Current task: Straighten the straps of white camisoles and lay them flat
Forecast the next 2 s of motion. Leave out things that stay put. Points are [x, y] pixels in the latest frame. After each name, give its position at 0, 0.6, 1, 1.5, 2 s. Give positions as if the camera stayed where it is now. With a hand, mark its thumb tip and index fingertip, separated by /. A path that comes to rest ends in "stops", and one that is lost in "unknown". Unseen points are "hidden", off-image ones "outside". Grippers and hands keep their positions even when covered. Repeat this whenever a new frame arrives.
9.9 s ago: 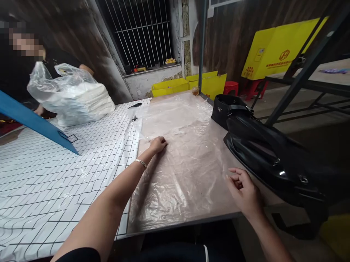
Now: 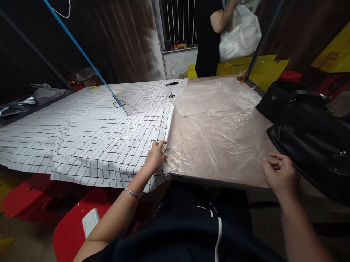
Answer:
white grid-patterned tablecloth: [107, 131] [104, 130] [144, 106] stops
left hand: [161, 152]/[166, 144] [169, 142]/[170, 143] [128, 118]/[128, 122] [172, 160]/[172, 151] unknown

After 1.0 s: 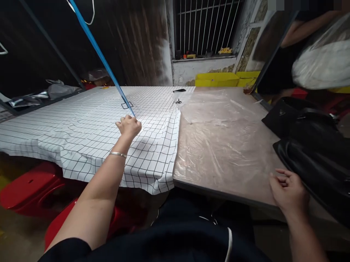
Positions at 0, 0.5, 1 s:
left hand: [138, 120]/[138, 123] [177, 165]/[177, 156] unknown

